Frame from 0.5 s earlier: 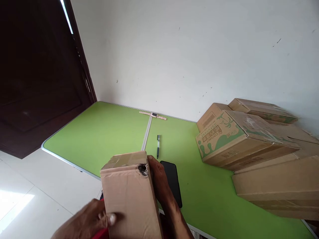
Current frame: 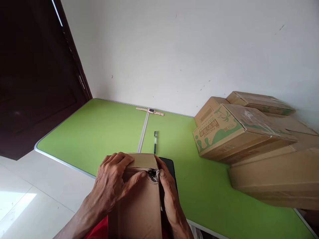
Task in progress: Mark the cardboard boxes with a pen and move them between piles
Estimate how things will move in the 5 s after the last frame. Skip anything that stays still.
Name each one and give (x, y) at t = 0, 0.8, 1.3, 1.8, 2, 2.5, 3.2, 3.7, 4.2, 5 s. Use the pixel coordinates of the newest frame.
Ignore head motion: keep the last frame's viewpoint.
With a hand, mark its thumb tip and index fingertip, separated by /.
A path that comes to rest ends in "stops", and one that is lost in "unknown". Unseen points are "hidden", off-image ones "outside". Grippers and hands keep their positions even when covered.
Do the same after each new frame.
plain cardboard box with a damaged corner: (137, 198) (138, 199) (130, 192) (131, 189) (130, 191) (129, 194) (129, 195) (130, 190) (130, 191) (131, 192)
black and clear pen: (155, 142) (155, 142) (155, 142) (157, 139) (188, 149) (175, 183) (198, 169) (165, 140) stops
black smartphone: (169, 174) (169, 174) (169, 174) (169, 174) (169, 174) (169, 174) (169, 174) (169, 174) (166, 175) (193, 186)
left hand: (145, 170)/(137, 163) (142, 171)/(138, 166) (132, 176)/(137, 155) (132, 177)/(138, 156) (133, 177)/(137, 156) (133, 177)/(136, 156) (132, 176)/(135, 157) (132, 175)/(134, 159) (134, 174)/(134, 158) (134, 174)/(134, 157)
right hand: (160, 166)/(151, 155) (144, 177)/(147, 154) (155, 153)/(146, 149) (155, 143)/(158, 148) (168, 144)/(167, 147) (150, 172)/(148, 168) (178, 163)/(175, 164) (164, 149)/(167, 150) (161, 183)/(172, 185) (201, 191)/(175, 182)

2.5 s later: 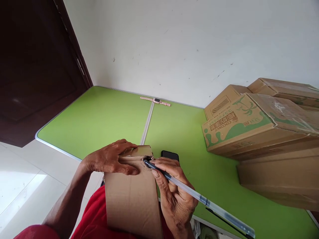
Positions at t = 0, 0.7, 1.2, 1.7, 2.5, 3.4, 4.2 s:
plain cardboard box with a damaged corner: (132, 193) (132, 194) (132, 187) (132, 188) (133, 188) (121, 191) (132, 188)
black and clear pen: (197, 196) (243, 188) (172, 134) (174, 137) stops
black smartphone: (170, 158) (170, 158) (170, 158) (177, 173) hidden hidden hidden
right hand: (155, 169)/(154, 166) (189, 161)/(185, 163) (169, 142)/(173, 142) (164, 176)/(176, 179) (216, 195)/(184, 182) (178, 175)/(142, 173) (226, 185)/(186, 172)

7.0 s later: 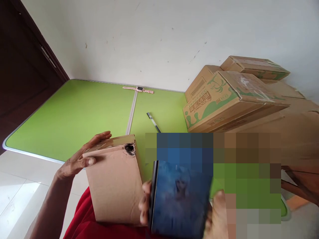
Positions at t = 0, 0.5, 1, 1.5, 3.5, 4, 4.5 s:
plain cardboard box with a damaged corner: (116, 181) (125, 183) (127, 176) (117, 166) (74, 72) (76, 71) (76, 71)
narrow cardboard box with a white label: (292, 136) (292, 136) (292, 136) (292, 136) (292, 136) (292, 136) (311, 142)
left hand: (97, 159)/(109, 135) (103, 176)/(110, 154) (92, 160)/(117, 151) (80, 162)/(95, 149) (87, 83)/(81, 82) (131, 99)/(116, 91) (285, 163)/(246, 127)

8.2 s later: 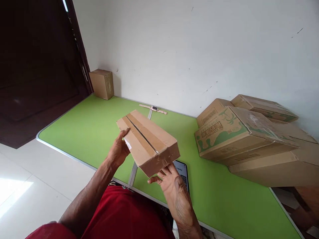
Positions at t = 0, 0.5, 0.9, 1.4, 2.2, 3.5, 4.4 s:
narrow cardboard box with a white label: (148, 143) (142, 129) (167, 152) (175, 162) (120, 140) (147, 178) (151, 179)
black and clear pen: (171, 144) (171, 144) (171, 144) (171, 144) (171, 144) (167, 140) (170, 135)
left hand: (130, 127)/(131, 130) (147, 151)/(112, 126) (167, 172)/(147, 140) (130, 139)/(135, 128) unknown
right hand: (175, 173)/(159, 157) (168, 162)/(159, 154) (163, 163)/(180, 140) (204, 153)/(188, 150) (138, 186)/(135, 178) (166, 149)/(169, 149) (164, 152)/(164, 142)

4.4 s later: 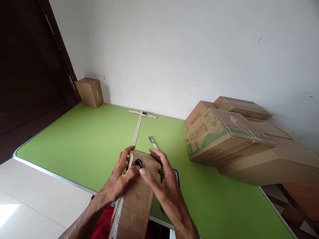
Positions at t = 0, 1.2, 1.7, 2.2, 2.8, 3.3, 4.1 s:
narrow cardboard box with a white label: (136, 196) (135, 188) (134, 200) (133, 197) (132, 193) (134, 189) (130, 194)
black and clear pen: (154, 144) (160, 146) (185, 198) (176, 191) (181, 138) (157, 144) (157, 144)
black smartphone: (175, 183) (175, 183) (175, 183) (175, 183) (175, 183) (175, 183) (179, 206)
left hand: (136, 164)/(135, 148) (138, 173)/(134, 149) (141, 187)/(137, 152) (140, 186)/(136, 150) (137, 182)/(133, 152) (138, 176)/(132, 150) (133, 173)/(128, 150)
right hand: (148, 164)/(150, 151) (157, 146)/(159, 151) (155, 179)/(151, 178) (150, 179)/(147, 184) (166, 138)/(165, 145) (156, 148)/(161, 150) (167, 194)/(170, 189)

